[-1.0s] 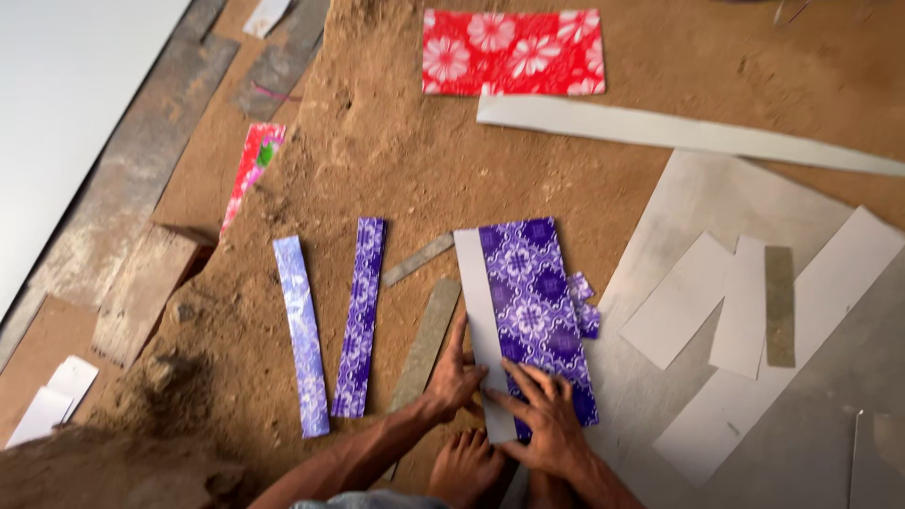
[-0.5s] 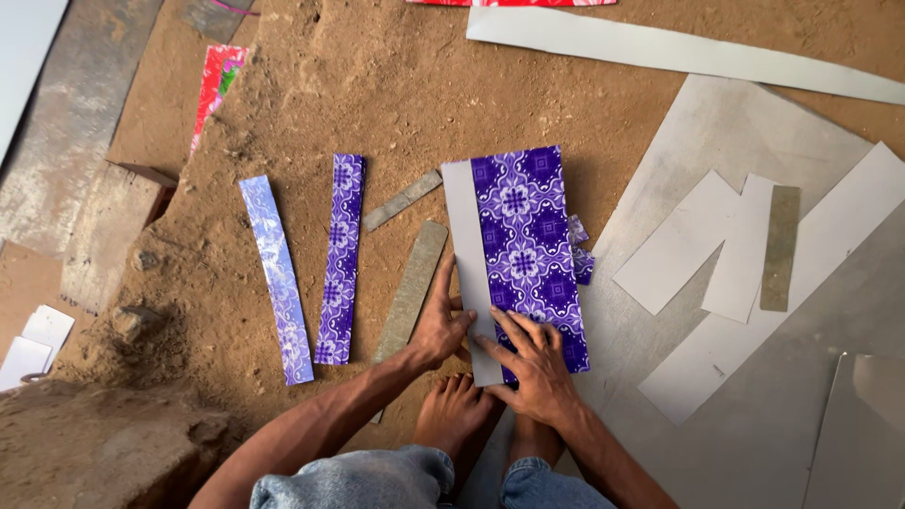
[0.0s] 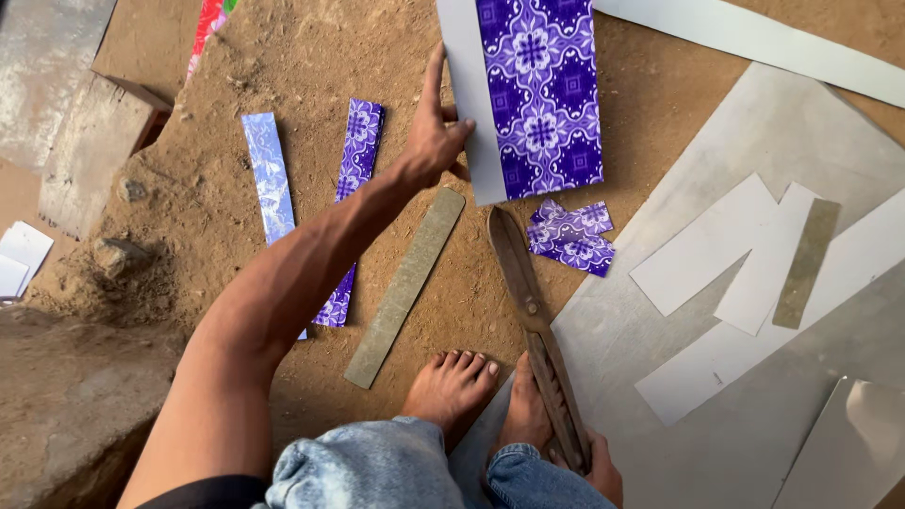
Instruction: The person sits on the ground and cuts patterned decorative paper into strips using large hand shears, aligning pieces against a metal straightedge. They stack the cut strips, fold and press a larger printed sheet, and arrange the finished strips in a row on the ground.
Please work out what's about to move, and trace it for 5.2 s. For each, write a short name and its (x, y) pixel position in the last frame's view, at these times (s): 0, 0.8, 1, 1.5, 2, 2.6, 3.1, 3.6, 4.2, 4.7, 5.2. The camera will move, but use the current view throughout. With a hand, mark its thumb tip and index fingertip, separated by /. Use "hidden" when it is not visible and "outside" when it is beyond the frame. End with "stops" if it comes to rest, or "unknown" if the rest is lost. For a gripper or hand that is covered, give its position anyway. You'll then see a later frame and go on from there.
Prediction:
purple patterned sheet: (540, 88) (556, 154) (558, 166) (558, 164) (548, 165) (546, 181) (551, 179) (547, 171) (552, 178) (554, 175) (560, 192)
light grey straightedge strip: (471, 92) (490, 161) (493, 171) (491, 166) (484, 165) (485, 180) (490, 192) (491, 188) (494, 192) (491, 189) (499, 216)
large metal hand shears: (537, 328) (543, 317) (543, 319) (541, 318) (540, 317) (539, 312) (550, 308) (553, 307) (555, 284) (555, 287) (550, 265)
purple patterned strip: hidden hidden hidden hidden hidden hidden hidden hidden (568, 277) (586, 265) (602, 267)
left hand: (469, 121)/(432, 46) (484, 182)/(452, 119) (486, 181)/(456, 116) (485, 179)/(455, 116) (483, 188)/(450, 129) (487, 219)/(453, 159) (498, 236)/(458, 179) (501, 235)/(461, 181) (483, 184)/(447, 131) (478, 184)/(446, 137) (485, 198)/(450, 154)
right hand: (554, 452)/(581, 422) (560, 453)/(563, 451) (562, 454)/(560, 450) (559, 446)/(567, 444) (559, 438)/(558, 442) (557, 439)/(559, 439) (561, 407)/(563, 391) (563, 397)/(560, 389) (567, 389)/(561, 377) (564, 391)/(560, 381) (567, 372)/(559, 354)

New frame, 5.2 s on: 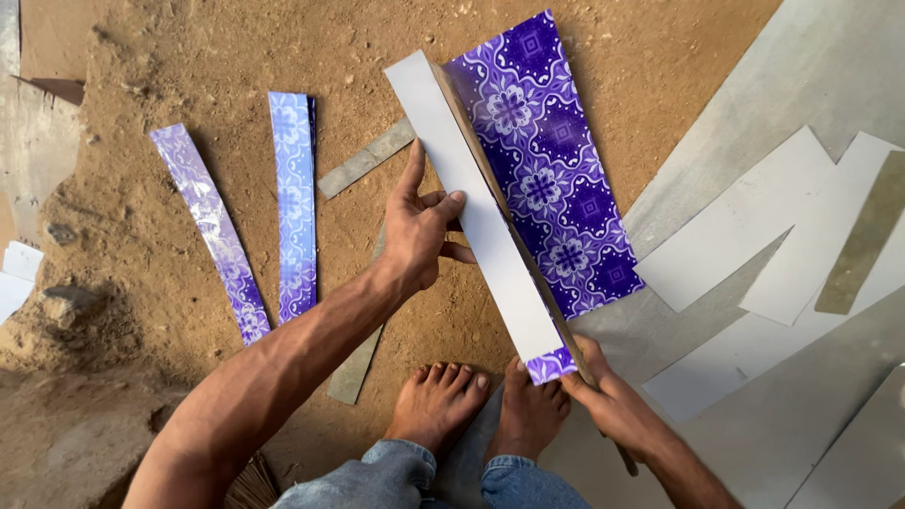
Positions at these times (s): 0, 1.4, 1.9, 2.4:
purple patterned sheet: (546, 170) (568, 188) (493, 239) (496, 219)
light grey straightedge strip: (474, 206) (369, 213) (457, 281) (450, 245)
large metal hand shears: (532, 271) outside stops
purple patterned strip: (550, 365) (285, 372) stops
left hand: (453, 190)/(408, 136) (388, 257)/(365, 214) (451, 280)/(426, 224) (447, 291)/(420, 232)
right hand: (565, 372)/(560, 345) (619, 239)/(634, 217) (515, 339)/(539, 277) (482, 392)/(468, 345)

